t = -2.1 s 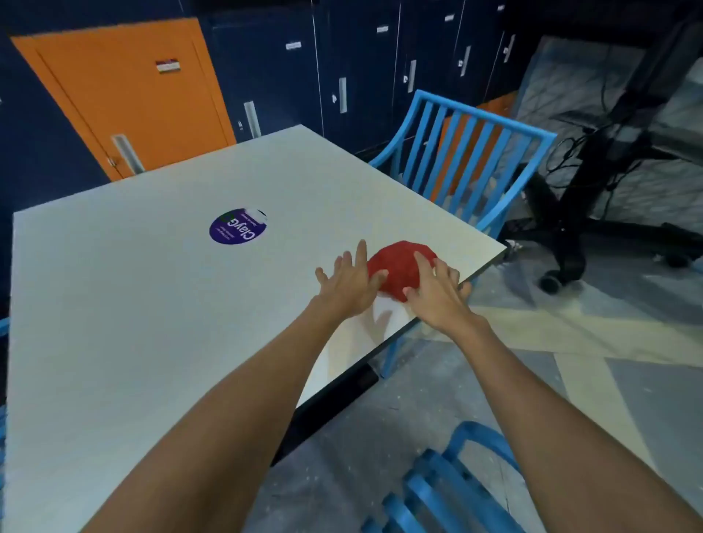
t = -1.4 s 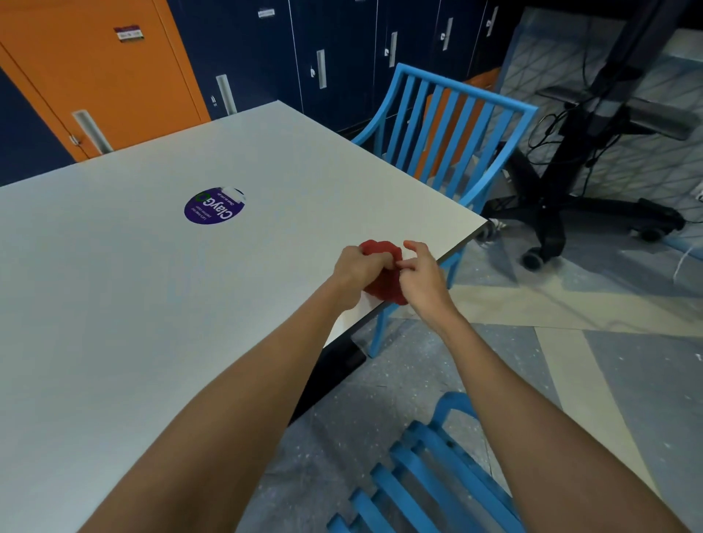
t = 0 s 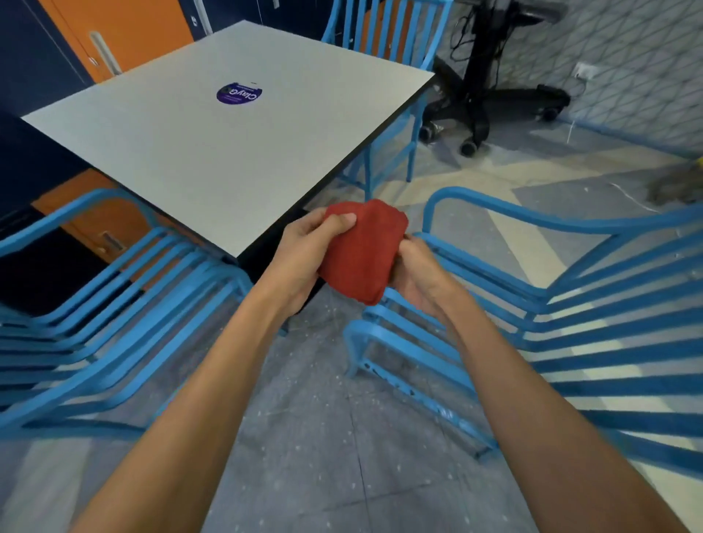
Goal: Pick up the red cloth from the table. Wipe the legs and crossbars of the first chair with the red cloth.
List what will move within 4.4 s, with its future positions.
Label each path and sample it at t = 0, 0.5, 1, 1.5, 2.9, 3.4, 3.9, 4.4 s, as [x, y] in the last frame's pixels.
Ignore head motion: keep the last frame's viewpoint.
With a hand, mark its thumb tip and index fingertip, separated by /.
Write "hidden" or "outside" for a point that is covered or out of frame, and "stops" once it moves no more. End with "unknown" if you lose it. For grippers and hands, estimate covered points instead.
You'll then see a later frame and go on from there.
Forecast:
red cloth: [364, 248] [424, 400] [444, 449] [458, 454] [353, 371] [351, 372] [344, 370] [349, 374]
left hand: [354, 218]/[360, 216] [413, 371]/[401, 363] [440, 427]/[434, 429] [457, 433]/[454, 434] [351, 364]/[347, 353] [348, 362]/[350, 358] [344, 361]/[346, 356] [348, 368]/[350, 361]
right hand: [375, 244]/[358, 241] [422, 382]/[409, 376] [432, 432]/[434, 417] [467, 440]/[462, 422] [373, 344]/[352, 329] [357, 347]/[352, 337] [350, 347]/[360, 333] [347, 349]/[350, 341]

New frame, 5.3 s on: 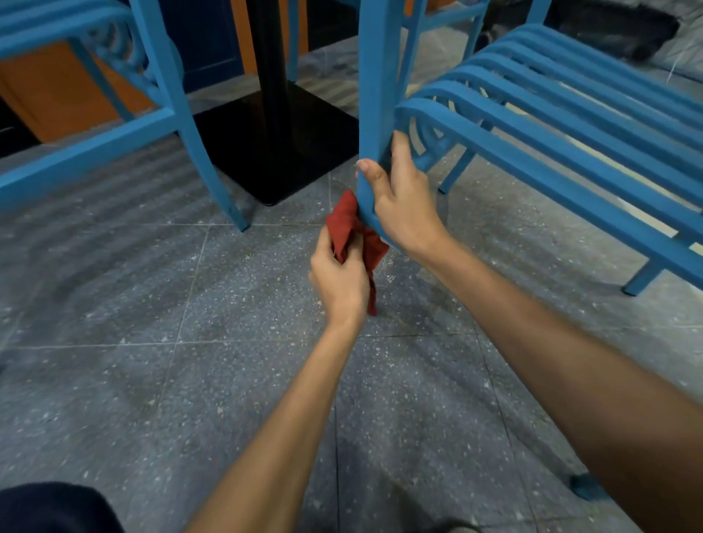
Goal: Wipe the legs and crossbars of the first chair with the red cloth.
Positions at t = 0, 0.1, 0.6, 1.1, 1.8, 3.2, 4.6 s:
red cloth: [356, 240] [353, 238] [356, 243] [358, 247] [366, 269] [357, 253] [355, 294]
left hand: [354, 238]/[348, 211] [359, 248]/[347, 216] [363, 254]/[350, 222] [365, 259]/[355, 228] [373, 278]/[364, 253] [363, 259]/[360, 248] [350, 287]/[353, 282]

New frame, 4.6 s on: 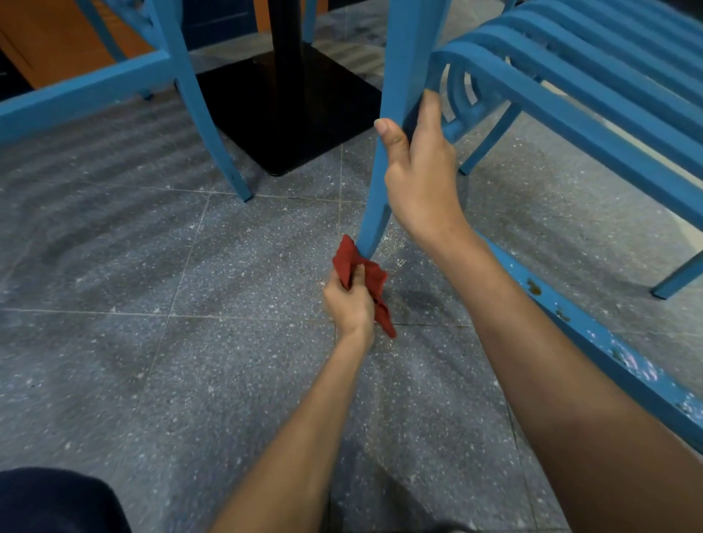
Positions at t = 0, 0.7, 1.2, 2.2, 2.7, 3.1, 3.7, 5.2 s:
red cloth: [362, 277] [363, 288] [351, 284] [356, 284] [361, 259] [354, 290] [377, 248] [359, 278]
left hand: [358, 269]/[361, 263] [348, 272]/[349, 270] [348, 273]/[352, 261] [343, 275]/[344, 266] [366, 265]/[360, 239] [342, 282]/[347, 258] [367, 233]/[364, 210] [393, 173]/[391, 195]
right hand: [385, 116]/[401, 103] [387, 118]/[402, 99] [387, 118]/[401, 101] [384, 117]/[401, 98] [384, 115]/[399, 100] [384, 118]/[397, 102] [381, 121]/[401, 103] [377, 240]/[390, 229]

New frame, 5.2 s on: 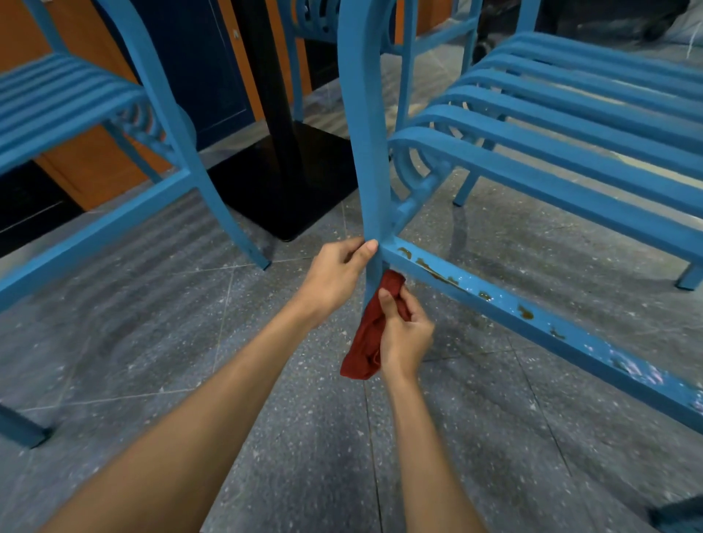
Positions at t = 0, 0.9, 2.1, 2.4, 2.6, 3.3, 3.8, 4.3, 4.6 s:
red cloth: [371, 326] [370, 316] [374, 329] [381, 319] [374, 326] [356, 363] [361, 357] [347, 360] [359, 357]
left hand: [380, 236]/[385, 251] [374, 242]/[383, 245] [384, 268]/[384, 254] [382, 271]/[382, 252] stops
right hand: [381, 290]/[391, 278] [394, 268]/[396, 257] [384, 298]/[391, 286] [394, 280]/[397, 269] [388, 294]/[391, 281] [369, 336]/[370, 333] [375, 333]/[369, 331] [359, 337]/[360, 338] [379, 337]/[375, 333]

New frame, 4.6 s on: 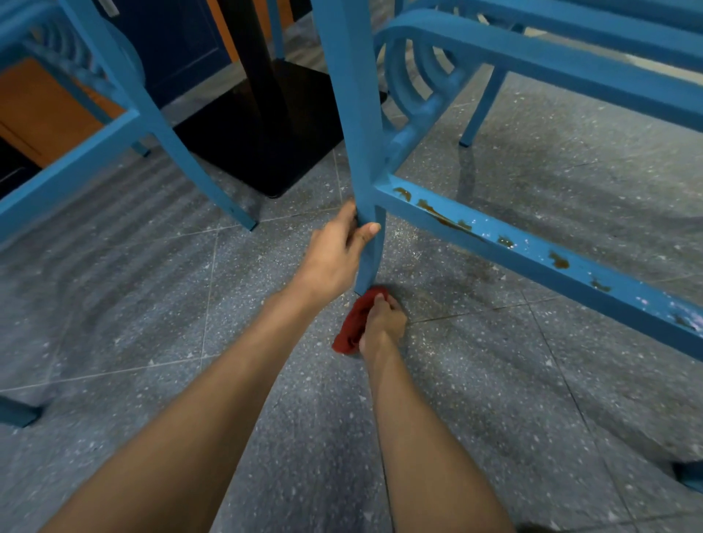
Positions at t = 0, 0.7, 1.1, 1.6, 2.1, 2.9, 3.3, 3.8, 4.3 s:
red cloth: [357, 320] [363, 317] [360, 317] [354, 320] [354, 322] [370, 307] [370, 309] [362, 307] [383, 271]
right hand: [379, 297]/[374, 293] [381, 292]/[382, 295] [375, 292]/[374, 286] [373, 296]/[367, 297] [367, 299]/[365, 295] [376, 287]/[375, 276] [379, 283]/[376, 271] [375, 278]/[375, 267] [394, 241]/[396, 227]

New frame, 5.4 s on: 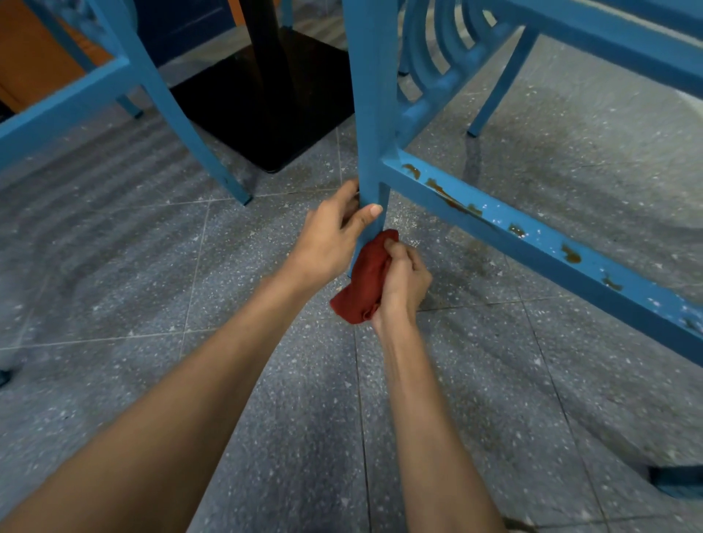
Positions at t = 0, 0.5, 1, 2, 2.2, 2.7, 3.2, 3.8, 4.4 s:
red cloth: [365, 280] [357, 283] [351, 285] [355, 290] [359, 278] [364, 269] [364, 265] [365, 263] [389, 303]
left hand: [376, 205]/[378, 184] [379, 204]/[379, 187] [378, 203]/[377, 182] [378, 204]/[381, 184] [378, 204]/[380, 184] [378, 209]/[381, 180] [361, 229]/[372, 196] [336, 245]/[359, 198] [368, 152]/[360, 126]

